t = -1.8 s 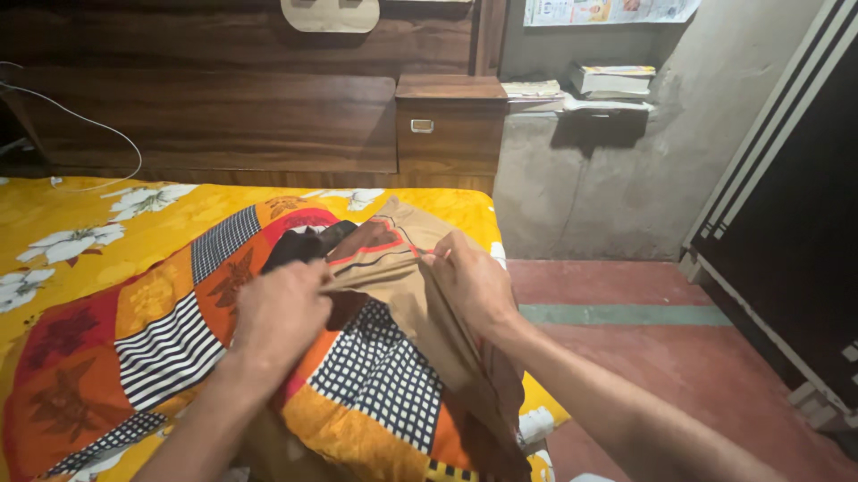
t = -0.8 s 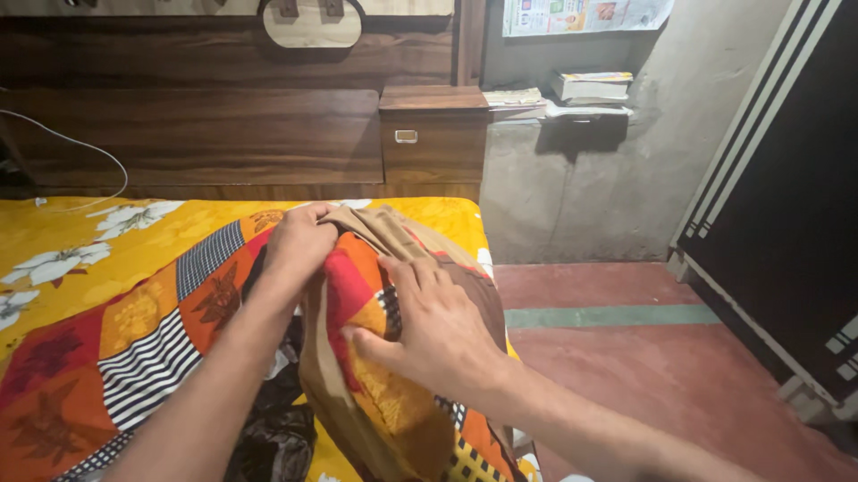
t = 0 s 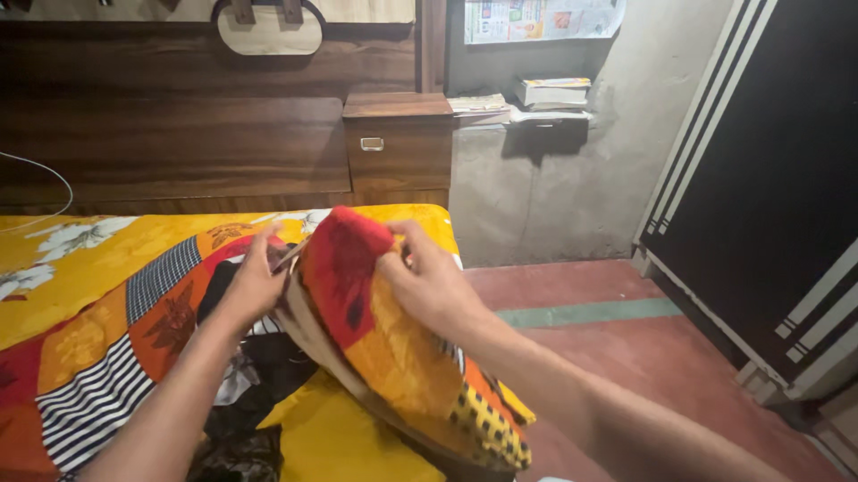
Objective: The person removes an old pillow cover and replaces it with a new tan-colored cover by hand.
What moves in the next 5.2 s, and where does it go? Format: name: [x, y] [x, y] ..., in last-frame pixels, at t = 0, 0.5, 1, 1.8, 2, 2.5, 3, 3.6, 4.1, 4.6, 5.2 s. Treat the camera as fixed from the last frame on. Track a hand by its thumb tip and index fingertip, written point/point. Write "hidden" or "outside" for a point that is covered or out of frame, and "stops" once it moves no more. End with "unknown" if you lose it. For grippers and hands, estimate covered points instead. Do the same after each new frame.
orange and red patchwork pillow: [395, 341] [402, 317] [375, 278] [368, 275] [350, 269] [341, 275] [348, 292] [305, 388] [293, 323] [307, 332] [317, 349]
tan and brown pillow cover: [315, 328] [422, 390] [406, 333] [386, 335] [380, 329] [361, 339] [377, 364] [368, 290] [387, 271] [412, 291] [419, 298]
left hand: [302, 265]/[278, 226] [398, 261]/[383, 229] [326, 193]/[324, 164] [297, 183]/[304, 181] [271, 177]/[278, 181] [269, 178]/[279, 184] [275, 187]/[286, 192] [253, 304]/[209, 336] [294, 155]/[274, 128] [298, 214]/[259, 198] [329, 273]/[299, 287]
right hand: [383, 259]/[384, 232] [379, 200]/[381, 184] [437, 239]/[421, 264] [469, 299]/[467, 297] [470, 270]/[461, 270] [423, 322]/[450, 303] [425, 290]/[428, 246] [328, 381]/[333, 335] [351, 196]/[360, 168] [351, 234]/[369, 237] [380, 224]/[395, 224]

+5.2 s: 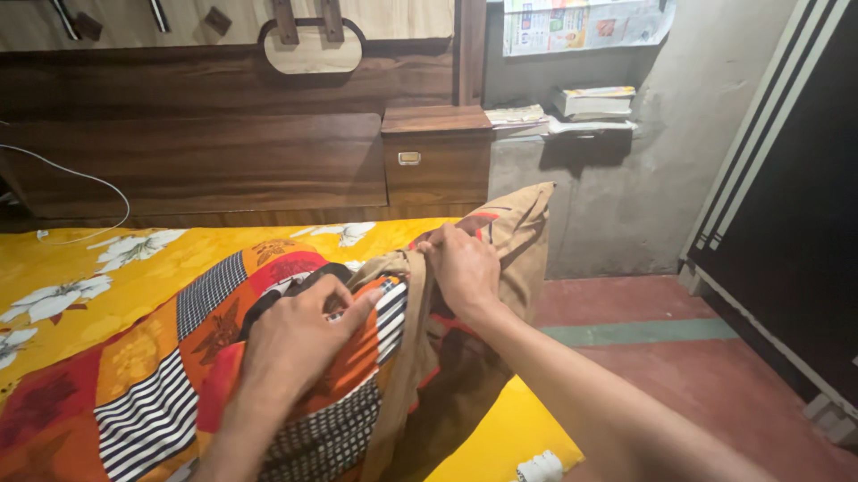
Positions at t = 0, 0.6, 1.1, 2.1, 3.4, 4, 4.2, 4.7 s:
orange and red patchwork pillow: [359, 375] [336, 369] [324, 307] [308, 258] [344, 327] [363, 330] [361, 326] [371, 335]
tan and brown pillow cover: [463, 321] [446, 299] [440, 282] [419, 229] [452, 296] [475, 296] [475, 299] [484, 312]
left hand: [375, 298]/[344, 310] [355, 295]/[327, 264] [411, 384]/[376, 281] [273, 156]/[284, 131] [321, 245]/[312, 241] [308, 248]/[299, 248] [306, 253]/[300, 253] [331, 262]/[325, 266]
right hand: [423, 244]/[438, 244] [385, 384]/[405, 374] [390, 187]/[391, 209] [458, 197]/[430, 148] [357, 238]/[375, 229] [424, 226]/[420, 204] [423, 235]/[430, 227] [344, 255]/[363, 244]

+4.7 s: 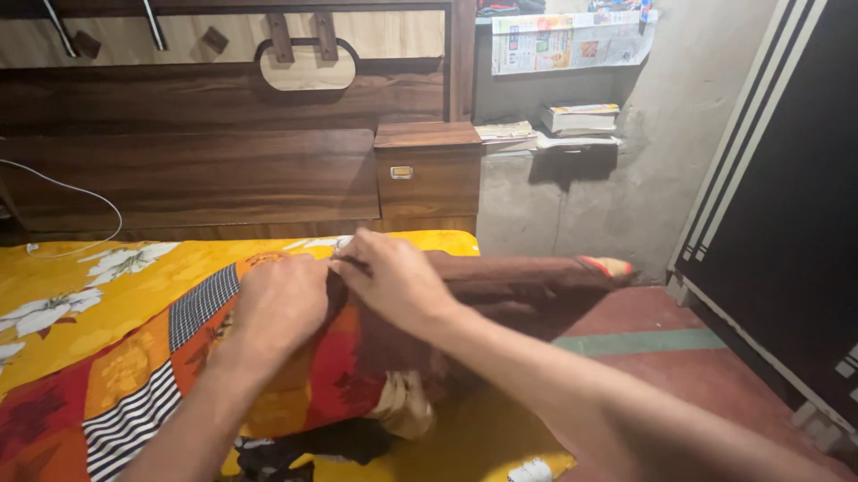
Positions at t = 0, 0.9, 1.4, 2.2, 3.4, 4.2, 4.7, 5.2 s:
orange and red patchwork pillow: [359, 345] [365, 339] [362, 335] [369, 326] [326, 410] [326, 387] [321, 403] [330, 419]
tan and brown pillow cover: [469, 321] [463, 319] [475, 307] [485, 316] [462, 364] [456, 328] [460, 329] [480, 326]
left hand: [321, 275]/[316, 279] [325, 259]/[312, 261] [276, 253]/[268, 257] [292, 225]/[282, 235] [347, 321]/[306, 305] [370, 304]/[349, 282] [387, 326]/[356, 293] [392, 332]/[382, 311]
right hand: [334, 266]/[352, 256] [433, 278]/[452, 261] [496, 241]/[512, 240] [460, 296]/[447, 241] [414, 390]/[418, 364] [433, 256]/[417, 224] [412, 255]/[415, 268] [453, 251]/[465, 246]

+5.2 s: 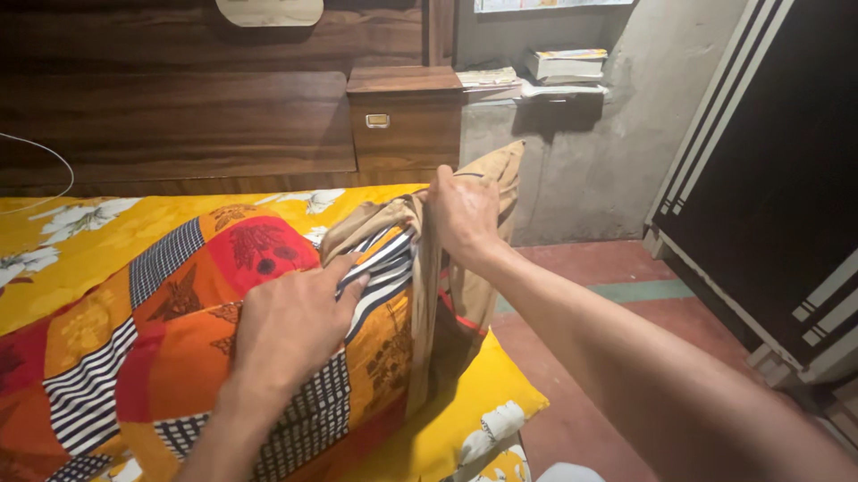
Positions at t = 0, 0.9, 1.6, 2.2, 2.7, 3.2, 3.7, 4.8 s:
orange and red patchwork pillow: [302, 368] [288, 347] [282, 363] [268, 339] [294, 357] [291, 371] [272, 330] [275, 309]
tan and brown pillow cover: [456, 274] [457, 263] [454, 255] [468, 236] [461, 317] [468, 326] [450, 237] [439, 243]
left hand: [362, 280]/[353, 260] [378, 241]/[327, 239] [357, 260]/[337, 256] [311, 205]/[313, 236] [397, 312]/[364, 299] [398, 307]/[374, 290] [313, 280]/[310, 204] [306, 237]/[293, 217]
right hand: [428, 198]/[441, 192] [388, 230]/[434, 186] [444, 229]/[462, 222] [436, 217]/[405, 172] [445, 391]/[421, 292] [444, 403]/[441, 362] [387, 150]/[388, 125] [497, 171]/[516, 158]

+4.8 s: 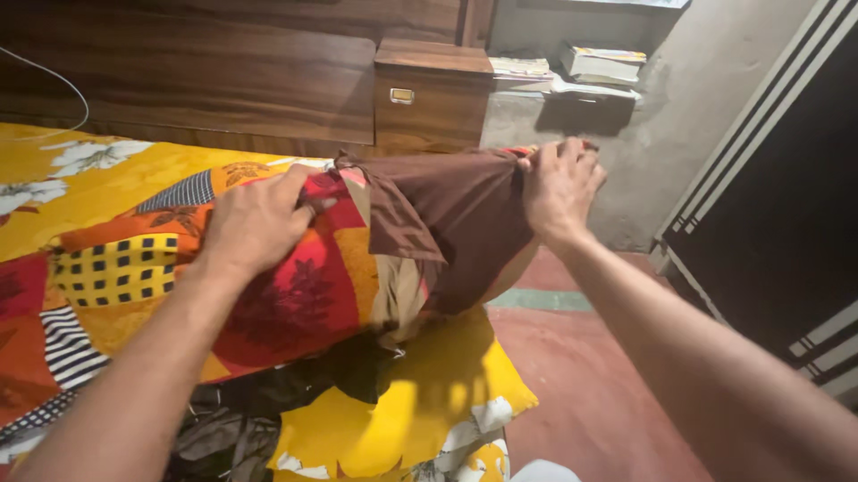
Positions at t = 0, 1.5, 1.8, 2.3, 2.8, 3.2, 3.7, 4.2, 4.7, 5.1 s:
orange and red patchwork pillow: [275, 274] [276, 278] [288, 289] [307, 341] [284, 288] [288, 378] [277, 362] [283, 259] [280, 343] [279, 346]
tan and brown pillow cover: [449, 228] [460, 225] [480, 239] [524, 300] [501, 258] [449, 293] [445, 278] [492, 229] [483, 288] [495, 287]
left hand: [314, 204]/[304, 182] [308, 219]/[309, 181] [359, 224]/[329, 200] [361, 266]/[340, 250] [344, 162]/[344, 162] [351, 305]/[347, 301] [309, 246]/[281, 238] [339, 136]/[316, 137] [408, 248]/[355, 227] [415, 245]/[393, 216]
right hand: [519, 160]/[540, 148] [527, 178]/[538, 168] [448, 242]/[415, 182] [467, 334]/[440, 257] [455, 313]/[444, 255] [417, 346]/[406, 314] [368, 307]/[399, 266] [419, 164]/[449, 114] [410, 196]/[427, 192] [454, 193]/[467, 186]

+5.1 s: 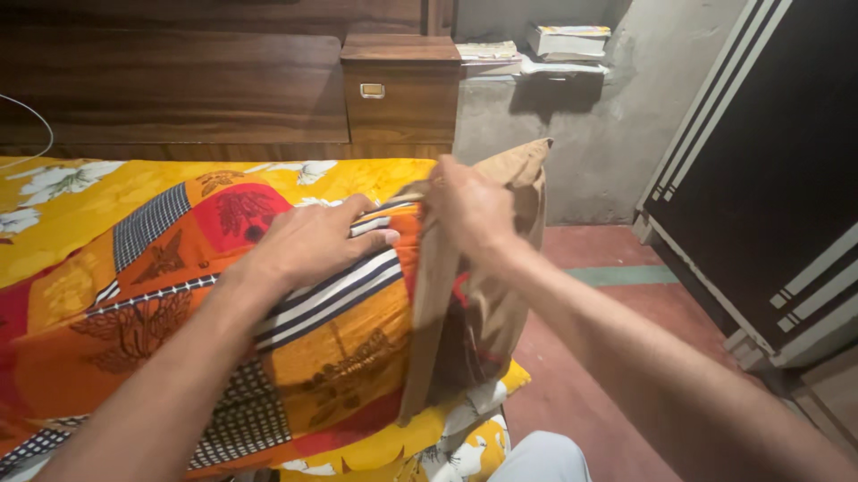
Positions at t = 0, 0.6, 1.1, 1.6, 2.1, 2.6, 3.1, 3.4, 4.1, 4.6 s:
orange and red patchwork pillow: [268, 348] [269, 354] [258, 306] [269, 324] [249, 300] [230, 296] [198, 299] [190, 299] [214, 288] [206, 291]
tan and brown pillow cover: [476, 274] [462, 284] [446, 254] [445, 270] [447, 252] [436, 244] [423, 245] [448, 234] [425, 229] [434, 233]
left hand: [392, 239]/[371, 213] [364, 226]/[345, 220] [386, 313]/[366, 252] [391, 378]/[367, 305] [302, 221]/[292, 184] [330, 219]/[291, 190] [307, 213]/[285, 200] [283, 203]/[271, 200] [264, 169]/[271, 164] [265, 164]/[267, 159]
right hand: [429, 187]/[441, 179] [404, 269]/[440, 211] [396, 357]/[410, 287] [422, 333]/[415, 308] [339, 185]/[348, 168] [358, 231]/[360, 189] [390, 201]/[395, 194] [435, 174]/[443, 167] [481, 177]/[467, 164] [484, 164]/[497, 149]

